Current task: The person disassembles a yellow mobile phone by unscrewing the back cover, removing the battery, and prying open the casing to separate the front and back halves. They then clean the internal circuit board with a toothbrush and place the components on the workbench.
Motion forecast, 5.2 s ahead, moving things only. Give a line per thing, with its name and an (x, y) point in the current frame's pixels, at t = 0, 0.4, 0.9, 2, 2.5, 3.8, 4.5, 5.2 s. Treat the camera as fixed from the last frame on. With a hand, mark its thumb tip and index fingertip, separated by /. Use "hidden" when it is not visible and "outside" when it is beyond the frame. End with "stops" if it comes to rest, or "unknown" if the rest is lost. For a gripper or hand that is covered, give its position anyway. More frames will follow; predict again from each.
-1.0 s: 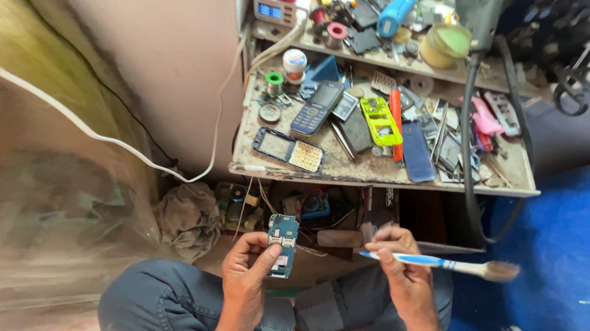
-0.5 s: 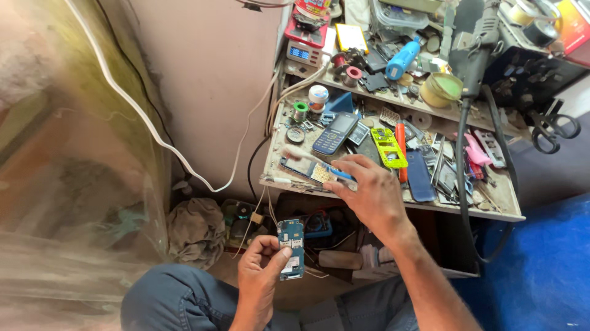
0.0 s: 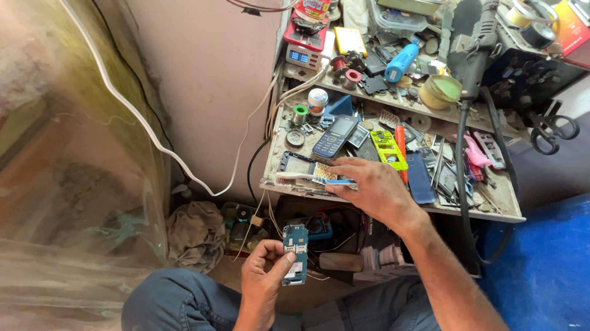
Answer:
blue phone circuit board: (295, 254) (293, 254) (293, 254) (292, 254) (293, 255) (290, 231) (287, 187) (292, 188)
blue and white toothbrush: (320, 180) (317, 188) (319, 180) (263, 141) (284, 121) (437, 144) stops
black phone front casing with pale keypad: (309, 169) (310, 169) (320, 171) (386, 141) stops
left hand: (292, 256)/(286, 251) (289, 256)/(284, 250) (289, 255)/(284, 250) (289, 254)/(282, 249) (290, 257)/(284, 251) (284, 235)/(274, 235) (287, 197)/(290, 194) (294, 203)/(297, 200)
right hand: (330, 189)/(330, 171) (335, 193)/(331, 172) (340, 192)/(341, 173) (282, 157)/(284, 148) (311, 144)/(314, 140) (369, 211)/(374, 196) (317, 176)/(315, 173) (337, 202)/(338, 190)

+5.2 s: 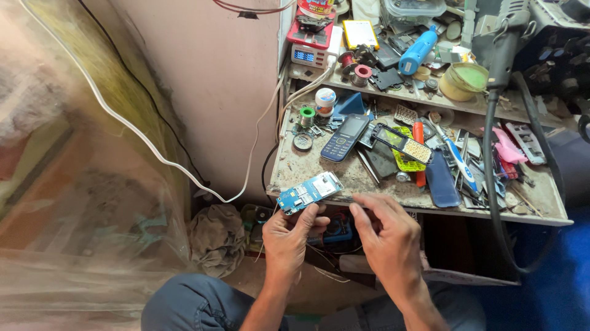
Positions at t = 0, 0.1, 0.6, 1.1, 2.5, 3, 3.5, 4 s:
dark grey rectangular block: (382, 161) (382, 161) (382, 161) (382, 161) (395, 163) (408, 152) (311, 170) (311, 172)
left hand: (312, 208)/(315, 204) (311, 208)/(314, 204) (291, 217)/(278, 205) (291, 213)/(269, 191) (302, 208)/(277, 191) (299, 210)/(273, 187) stops
right hand: (356, 207)/(357, 195) (357, 218)/(358, 206) (449, 212)/(455, 205) (485, 182)/(499, 174) (392, 167)/(415, 156) (412, 160)/(427, 155) (315, 187)/(329, 172) (368, 172)/(378, 167)

